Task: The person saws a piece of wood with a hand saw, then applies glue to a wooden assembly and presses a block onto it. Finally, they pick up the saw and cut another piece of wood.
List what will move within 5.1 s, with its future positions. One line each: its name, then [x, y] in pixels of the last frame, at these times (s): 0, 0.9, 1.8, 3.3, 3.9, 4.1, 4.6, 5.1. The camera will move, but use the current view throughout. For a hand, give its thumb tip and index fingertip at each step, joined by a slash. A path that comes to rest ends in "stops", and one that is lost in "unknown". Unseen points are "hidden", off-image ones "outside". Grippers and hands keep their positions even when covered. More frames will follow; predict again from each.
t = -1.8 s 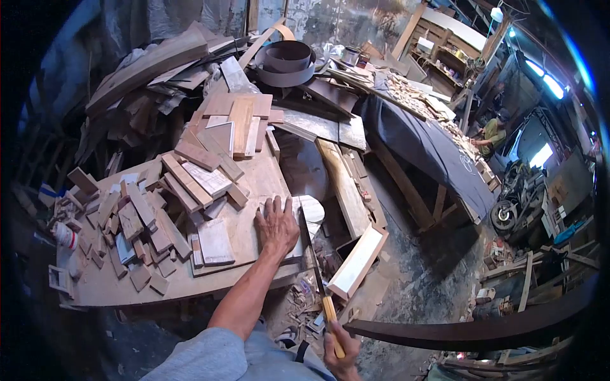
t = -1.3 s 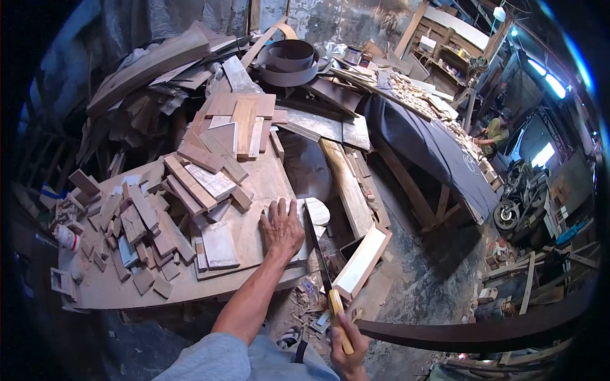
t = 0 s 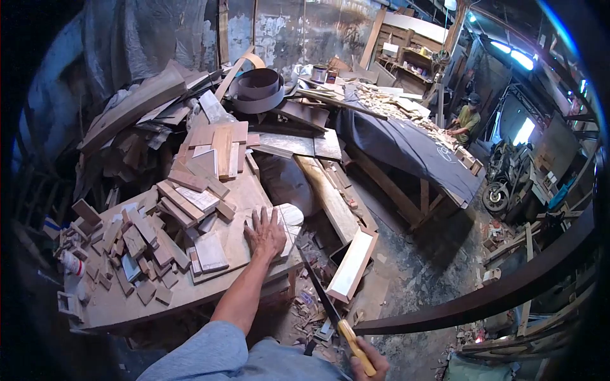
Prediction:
hand saw with yellow wooden handle: [334, 314] [288, 248] [284, 223] [286, 225] [285, 226] [299, 268] [302, 275] [300, 275]
right hand: [353, 353]/[357, 336] [293, 289]/[303, 272] [288, 252]/[294, 239] [291, 259]/[297, 245] [290, 259]/[294, 247] [305, 306]/[309, 292] [307, 314]/[311, 300] [306, 313]/[311, 301]

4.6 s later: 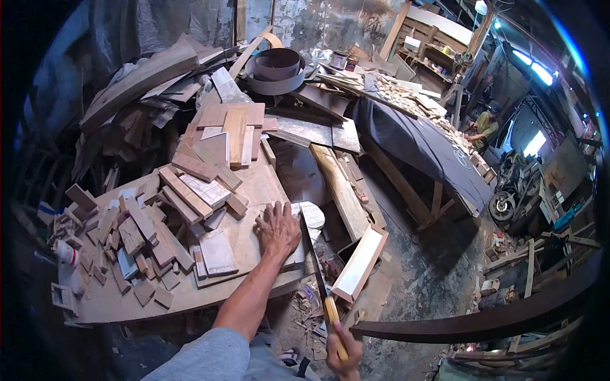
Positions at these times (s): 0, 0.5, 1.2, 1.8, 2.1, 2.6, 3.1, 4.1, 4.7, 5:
hand saw with yellow wooden handle: [325, 291] [322, 290] [306, 221] [311, 240] [322, 272] [323, 291] [315, 247] [323, 273] [322, 272] [317, 277]
right hand: [328, 334]/[334, 319] [326, 332]/[332, 319] [309, 254]/[314, 239] [316, 279]/[321, 264] [320, 317]/[327, 301] [328, 336]/[340, 315] [317, 290]/[327, 272] [324, 318]/[336, 301] [327, 314]/[338, 296] [325, 319]/[334, 301]

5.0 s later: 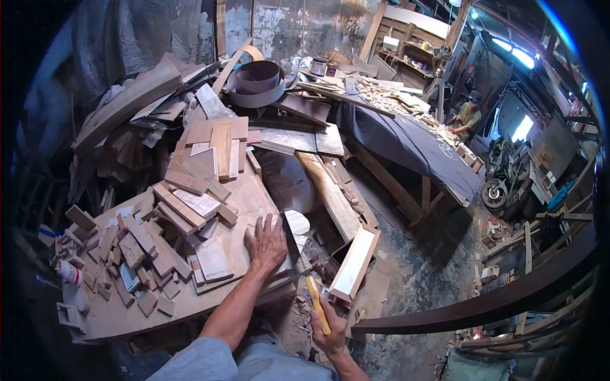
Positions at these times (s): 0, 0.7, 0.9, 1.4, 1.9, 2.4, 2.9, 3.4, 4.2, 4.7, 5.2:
hand saw with yellow wooden handle: [305, 273] [340, 334] [334, 282] [294, 233] [307, 269] [339, 341] [301, 224] [291, 227] [333, 338] [310, 245] [294, 234]
right hand: [315, 313]/[323, 295] [361, 371]/[366, 355] [348, 323]/[357, 305] [302, 262]/[309, 247] [315, 309]/[323, 291] [358, 380]/[363, 366] [311, 253]/[316, 239] [301, 257]/[306, 241] [347, 376]/[351, 361] [322, 283]/[329, 265] [304, 263]/[310, 248]

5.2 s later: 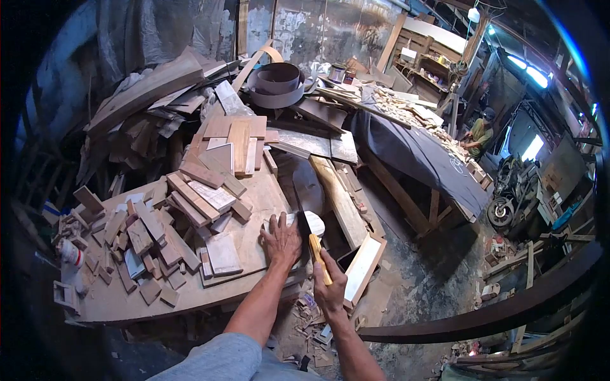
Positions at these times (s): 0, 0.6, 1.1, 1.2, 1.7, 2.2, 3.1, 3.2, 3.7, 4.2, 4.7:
hand saw with yellow wooden handle: [310, 233] [326, 289] [336, 344] [346, 344] [319, 235] [312, 232] [351, 343] [356, 332] [318, 256] [312, 244] [321, 265]
right hand: [317, 263]/[324, 249] [335, 331]/[341, 315] outside/[350, 369] outside/[367, 370] [329, 264]/[333, 250] [322, 263]/[326, 249] outside/[368, 368] [362, 374]/[372, 356] [325, 295]/[335, 276] [316, 286]/[327, 268] [330, 303]/[339, 287]

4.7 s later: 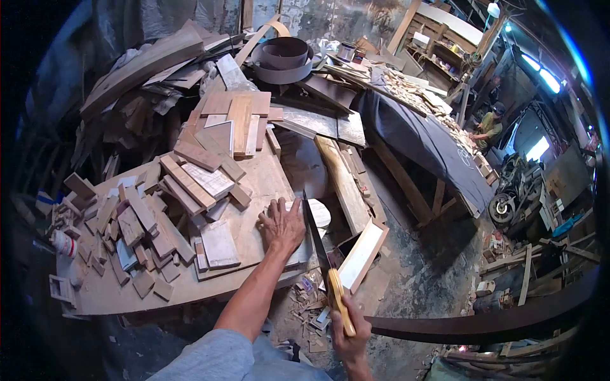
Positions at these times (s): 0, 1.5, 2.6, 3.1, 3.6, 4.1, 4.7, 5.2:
hand saw with yellow wooden handle: [327, 267] [310, 202] [317, 224] [328, 258] [327, 233] [316, 220] [345, 359] [330, 220]
left hand: [299, 214]/[295, 199] [296, 218]/[294, 202] [299, 215]/[295, 204] [300, 212]/[295, 202] [302, 213]/[296, 206] [298, 227]/[295, 206] stops
right hand: [335, 308]/[345, 291] [310, 226]/[316, 213] [322, 258]/[328, 244] [331, 298]/[338, 282] [319, 267]/[329, 252] [313, 253]/[322, 238] outside/[359, 380] [332, 255]/[343, 239]

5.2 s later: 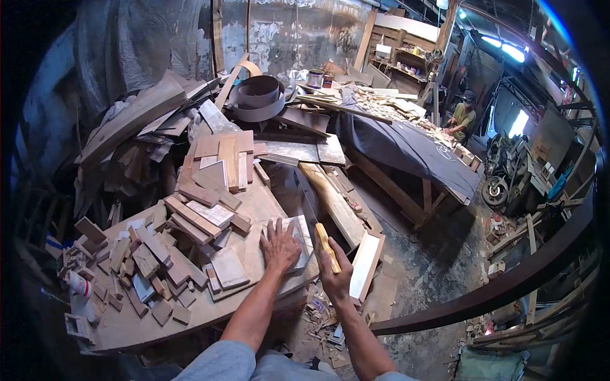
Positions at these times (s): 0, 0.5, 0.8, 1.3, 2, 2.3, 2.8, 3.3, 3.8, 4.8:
hand saw with yellow wooden handle: [317, 225] [299, 221] [303, 228] [332, 325] [324, 235] [309, 223] [302, 226] [327, 305] [352, 321] [304, 230]
left hand: [296, 240]/[290, 222] [295, 237]/[292, 221] [294, 235]/[292, 221] [294, 234]/[293, 219] [294, 235]/[291, 219] [294, 234]/[290, 220] [295, 235]/[293, 222] [296, 233]/[294, 217] [294, 234]/[293, 218] [292, 228]/[288, 217]
right hand: [324, 253]/[332, 239] [308, 247]/[314, 234] [309, 255]/[313, 243] [339, 363]/[346, 348] [333, 269]/[338, 255] [317, 247]/[321, 236] [308, 248]/[312, 236] [334, 344]/[341, 329] [359, 362]/[369, 345] [310, 266]/[321, 245]

